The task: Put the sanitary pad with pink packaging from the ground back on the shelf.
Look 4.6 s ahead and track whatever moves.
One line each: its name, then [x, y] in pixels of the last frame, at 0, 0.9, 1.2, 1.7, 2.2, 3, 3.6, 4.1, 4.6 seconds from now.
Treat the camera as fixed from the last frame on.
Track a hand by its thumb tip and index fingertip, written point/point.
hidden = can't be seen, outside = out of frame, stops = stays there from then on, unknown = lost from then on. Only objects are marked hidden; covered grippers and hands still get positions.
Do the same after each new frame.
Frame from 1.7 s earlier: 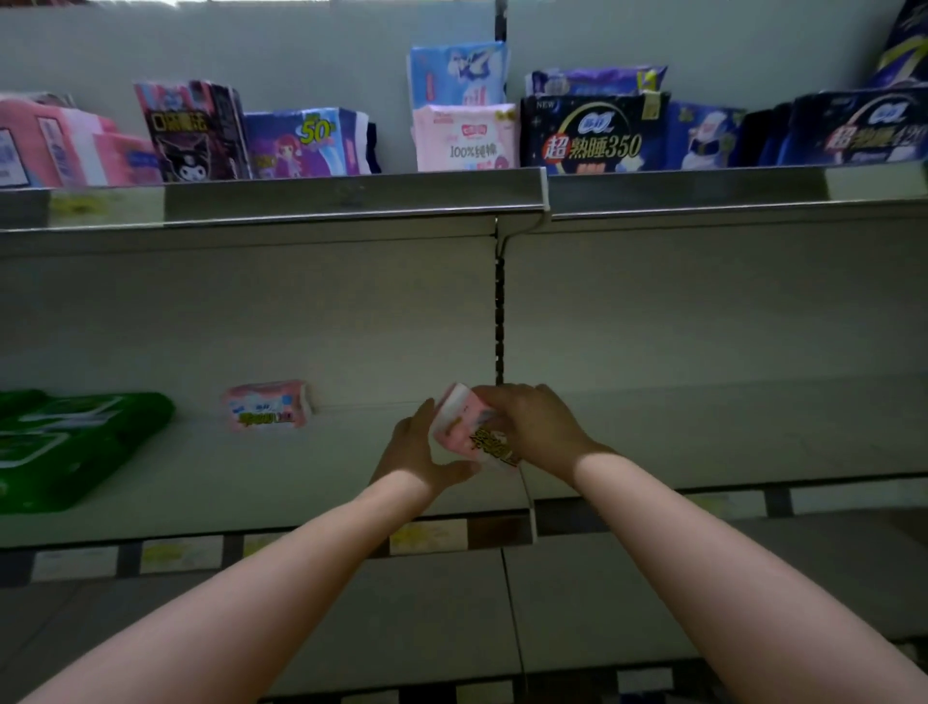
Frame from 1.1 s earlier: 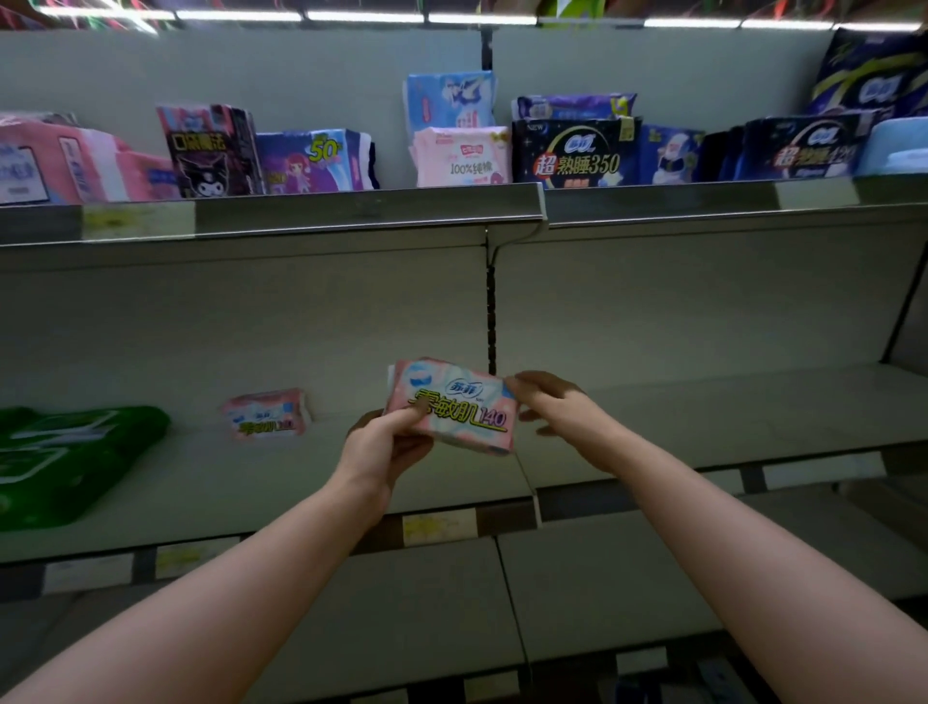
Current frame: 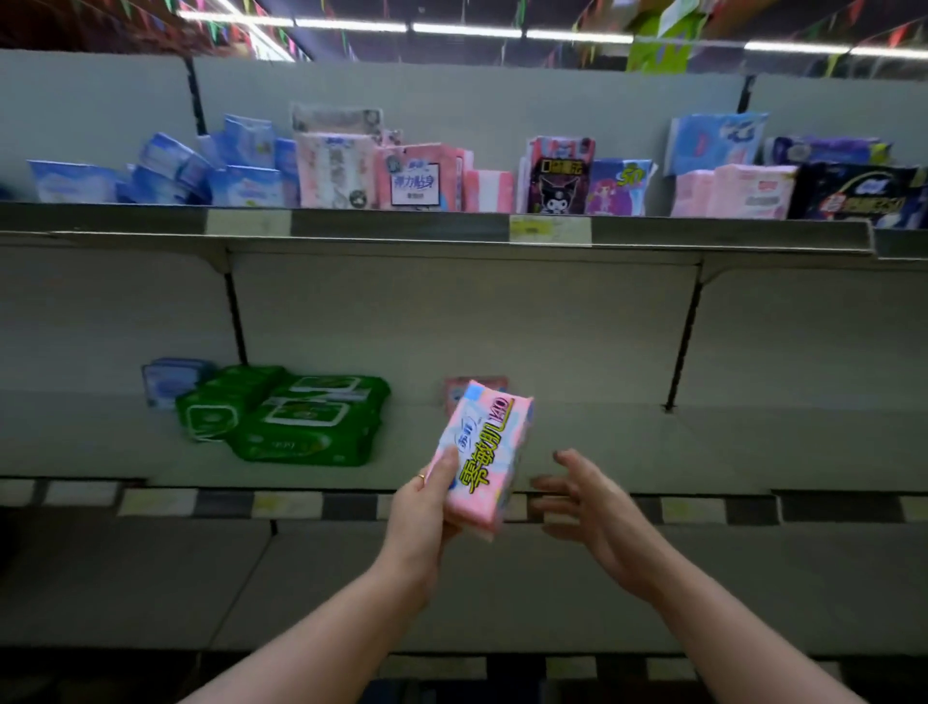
pink sanitary pad pack: [481, 456] [696, 586] [672, 599] [581, 461] [506, 543] outside outside outside outside
left hand: [462, 454]/[484, 461] [563, 521]/[568, 525] [558, 524]/[527, 517] [559, 525]/[550, 490] [471, 551]/[456, 523] outside outside outside outside
right hand: [539, 468]/[533, 461] [714, 604]/[639, 555] [687, 629]/[616, 561] [574, 509]/[557, 467] [547, 515]/[538, 486] outside outside outside outside

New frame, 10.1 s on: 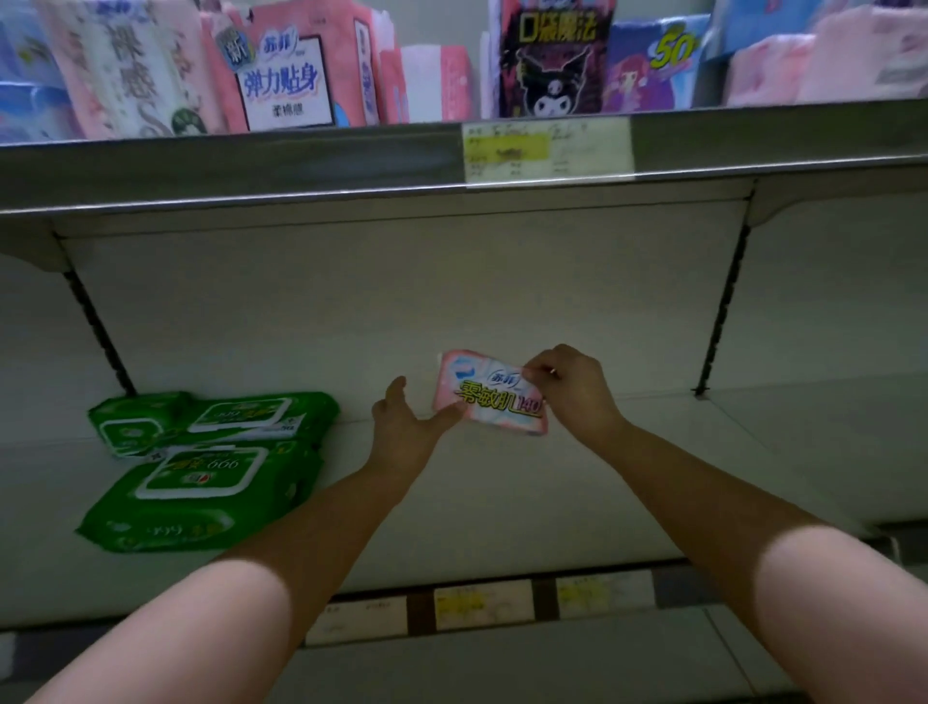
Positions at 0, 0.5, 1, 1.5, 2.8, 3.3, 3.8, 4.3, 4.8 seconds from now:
pink sanitary pad pack: [493, 392] [566, 438] [543, 583] outside outside outside outside outside outside
left hand: [464, 400]/[402, 372] [518, 463]/[520, 463] outside/[453, 597] outside outside outside outside outside outside
right hand: [535, 370]/[526, 373] [634, 399]/[620, 381] [614, 536]/[581, 515] outside outside outside outside outside outside

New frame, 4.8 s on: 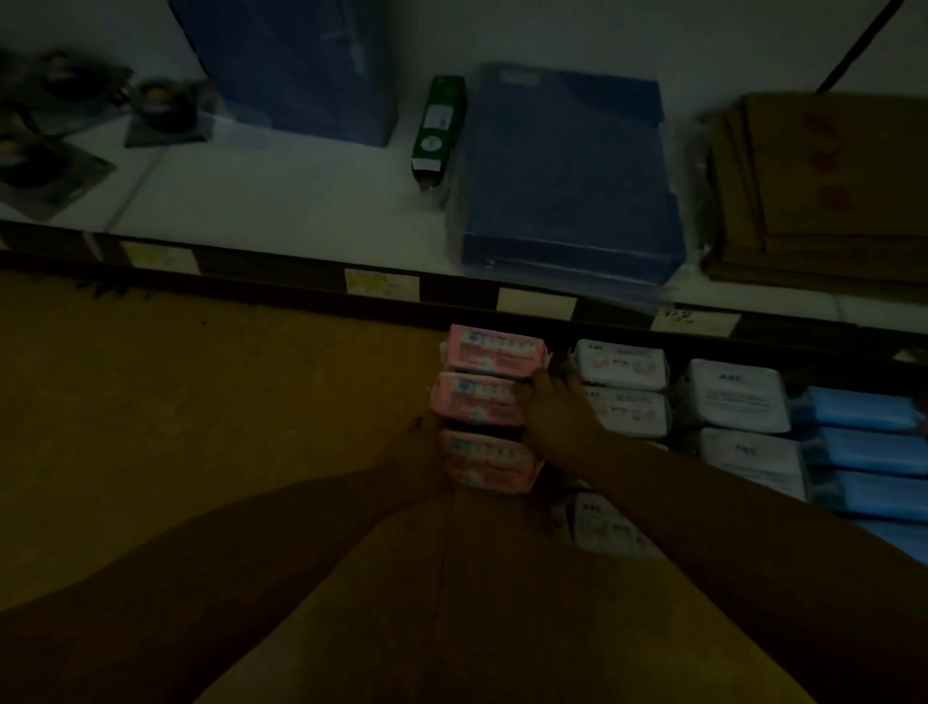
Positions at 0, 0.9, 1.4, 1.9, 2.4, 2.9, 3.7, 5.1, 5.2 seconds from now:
pink sanitary pad pack: [478, 401] [480, 398] [515, 314] [524, 231] outside hidden hidden hidden hidden
pink sanitary pad pack: [489, 462] [492, 459] [509, 402] [517, 336] [653, 158] hidden hidden hidden hidden
left hand: [481, 467]/[455, 422] [497, 482]/[456, 419] [466, 413]/[466, 357] [472, 338]/[467, 268] unknown
right hand: [522, 424]/[517, 381] [502, 418]/[508, 367] [553, 332]/[553, 303] [558, 266]/[568, 226] outside unknown

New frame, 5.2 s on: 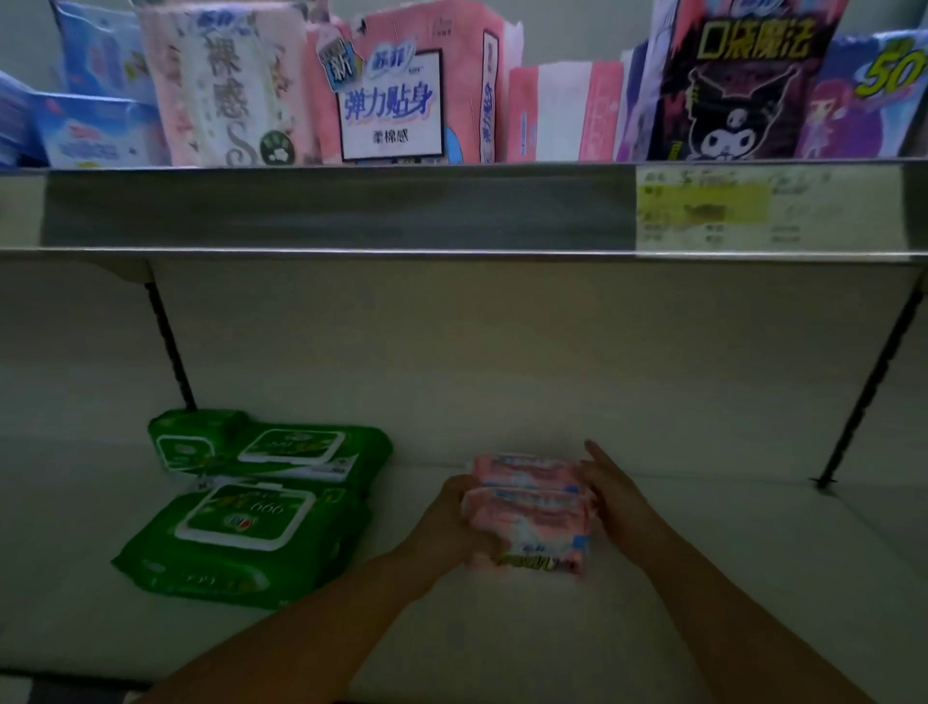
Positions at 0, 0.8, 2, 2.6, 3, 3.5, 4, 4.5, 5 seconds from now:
pink sanitary pad pack: [528, 472] [517, 450] [520, 449] [520, 449] [520, 449] [520, 449] [520, 449] hidden hidden
pink sanitary pad pack: [528, 530] [525, 507] [530, 499] [523, 504] [523, 504] [523, 504] [523, 504] hidden hidden
left hand: [504, 557]/[485, 488] [518, 538]/[496, 464] [548, 549]/[529, 496] outside outside outside outside outside outside
right hand: [565, 470]/[578, 446] [554, 457]/[560, 439] [610, 473]/[598, 453] [665, 656]/[654, 633] outside outside outside outside outside

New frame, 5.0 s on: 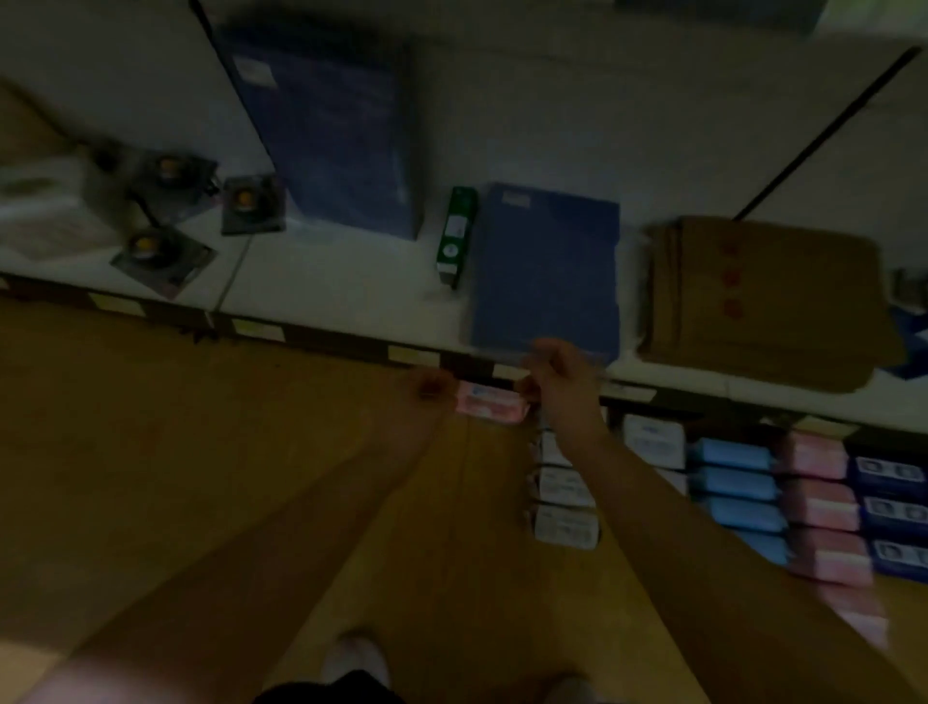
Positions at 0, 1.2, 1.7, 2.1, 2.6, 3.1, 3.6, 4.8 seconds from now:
pink sanitary pad pack: [492, 404] [476, 409] [475, 417] [490, 416] [512, 368] [505, 341] [720, 192] hidden
left hand: [452, 398]/[456, 391] [463, 425]/[463, 404] [458, 434]/[457, 413] [465, 442]/[446, 403] [485, 385]/[485, 371] [486, 370]/[481, 357] [639, 199]/[607, 227] unknown
right hand: [535, 360]/[528, 355] [486, 434]/[489, 385] [486, 425]/[489, 389] [505, 417]/[501, 383] [541, 375]/[527, 328] [539, 305]/[551, 287] outside unknown

